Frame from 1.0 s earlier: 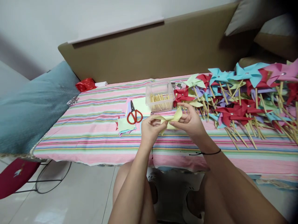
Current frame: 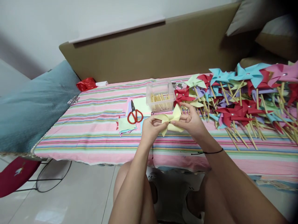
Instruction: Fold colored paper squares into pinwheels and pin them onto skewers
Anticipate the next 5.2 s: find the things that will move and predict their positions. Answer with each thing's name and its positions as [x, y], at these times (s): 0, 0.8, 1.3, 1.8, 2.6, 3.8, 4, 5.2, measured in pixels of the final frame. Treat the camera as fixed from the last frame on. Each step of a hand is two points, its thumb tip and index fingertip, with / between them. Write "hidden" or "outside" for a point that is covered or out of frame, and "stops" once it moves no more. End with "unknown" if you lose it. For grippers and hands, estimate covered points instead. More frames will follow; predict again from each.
yellow paper pinwheel: [169, 121] [143, 112] [140, 112] [130, 116] [130, 111] outside outside hidden
left hand: [171, 123]/[167, 120] [143, 109]/[142, 111] [139, 111]/[138, 109] [129, 114]/[127, 111] [129, 109]/[128, 108] outside unknown

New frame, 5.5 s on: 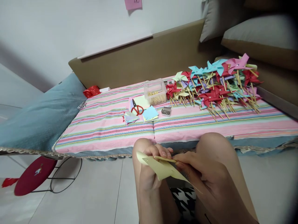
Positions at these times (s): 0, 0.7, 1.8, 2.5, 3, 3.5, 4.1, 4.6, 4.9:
yellow paper pinwheel: [164, 168] [163, 169] [172, 159] [163, 166] [161, 165] stops
wooden skewer: [168, 160] [166, 161] [190, 133] [170, 156] stops
left hand: [159, 156]/[157, 162] [156, 158]/[156, 163] [168, 154]/[166, 152] [161, 155]/[161, 160] [161, 158]/[158, 160] stops
right hand: [179, 165]/[170, 165] [178, 166]/[169, 168] [192, 146]/[185, 137] [179, 161]/[170, 158] [181, 160]/[172, 156] [180, 159]/[172, 159] stops

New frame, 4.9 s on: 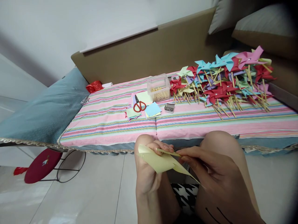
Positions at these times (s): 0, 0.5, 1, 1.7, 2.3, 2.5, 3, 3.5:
yellow paper pinwheel: [163, 162] [163, 162] [164, 160] [163, 160] [158, 171] [158, 171] [156, 171] [158, 133]
wooden skewer: [172, 153] [171, 153] [171, 153] [170, 154] [170, 163] [169, 163] [170, 163] [169, 153]
left hand: [164, 155]/[159, 155] [164, 156]/[160, 156] [165, 153]/[161, 154] [161, 151]/[156, 148] [142, 160]/[156, 163] [143, 159]/[156, 164] [150, 164]/[158, 164] unknown
right hand: [184, 157]/[177, 157] [183, 156]/[175, 158] [183, 157]/[173, 157] [183, 158]/[172, 157] [181, 168]/[171, 170] [181, 168]/[171, 169] [181, 167]/[172, 169] [177, 160]/[174, 161]

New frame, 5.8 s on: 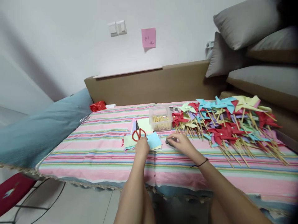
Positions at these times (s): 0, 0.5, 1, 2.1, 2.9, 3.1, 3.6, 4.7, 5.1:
light blue pinwheel paper: [154, 140] [154, 140] [153, 138] [162, 132] [160, 133] [159, 133] [163, 132] [165, 136] [166, 138]
left hand: [150, 141]/[149, 137] [142, 148]/[139, 146] unknown
right hand: [170, 139]/[166, 139] [161, 149]/[158, 153] [161, 144]/[155, 143] [175, 138]/[169, 134] [177, 141]/[167, 139] [178, 138]/[170, 137] [170, 134]/[172, 138] [170, 134]/[172, 135] [168, 135]/[172, 135]

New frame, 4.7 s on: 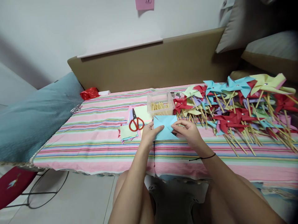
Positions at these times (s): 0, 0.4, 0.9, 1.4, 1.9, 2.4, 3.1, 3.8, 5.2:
light blue pinwheel paper: [165, 128] [166, 129] [166, 127] [168, 139] [170, 138] [171, 139] [170, 136] [170, 132] [169, 129]
left hand: [166, 126]/[163, 123] [168, 127]/[165, 123] [168, 125]/[163, 122] [166, 126]/[163, 123] [169, 129]/[167, 130] [171, 136]/[166, 131] [171, 133]/[164, 128] [171, 131]/[160, 123] [167, 127]/[155, 121]
right hand: [172, 126]/[174, 126] [170, 127]/[173, 125] [170, 125]/[179, 115] [169, 137]/[172, 120] [170, 135]/[174, 119] [171, 134]/[174, 118] [171, 131]/[176, 116] [170, 130]/[176, 117] [174, 125]/[179, 114]

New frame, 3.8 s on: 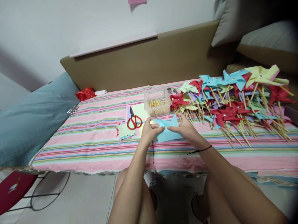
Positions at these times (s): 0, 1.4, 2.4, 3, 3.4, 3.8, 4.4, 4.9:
light blue pinwheel paper: [167, 129] [166, 125] [165, 118] [166, 117] [164, 120] [167, 128] [167, 127] [166, 125]
left hand: [167, 128]/[157, 120] [163, 124]/[152, 119] [165, 118]/[151, 119] [166, 118]/[151, 119] [162, 121]/[155, 119] [165, 128]/[153, 121] stops
right hand: [167, 127]/[173, 113] [171, 121]/[175, 110] [167, 119]/[170, 119] [167, 119]/[171, 120] [178, 115]/[175, 109] [175, 127]/[173, 128] [167, 126]/[170, 125] [166, 125]/[175, 114]

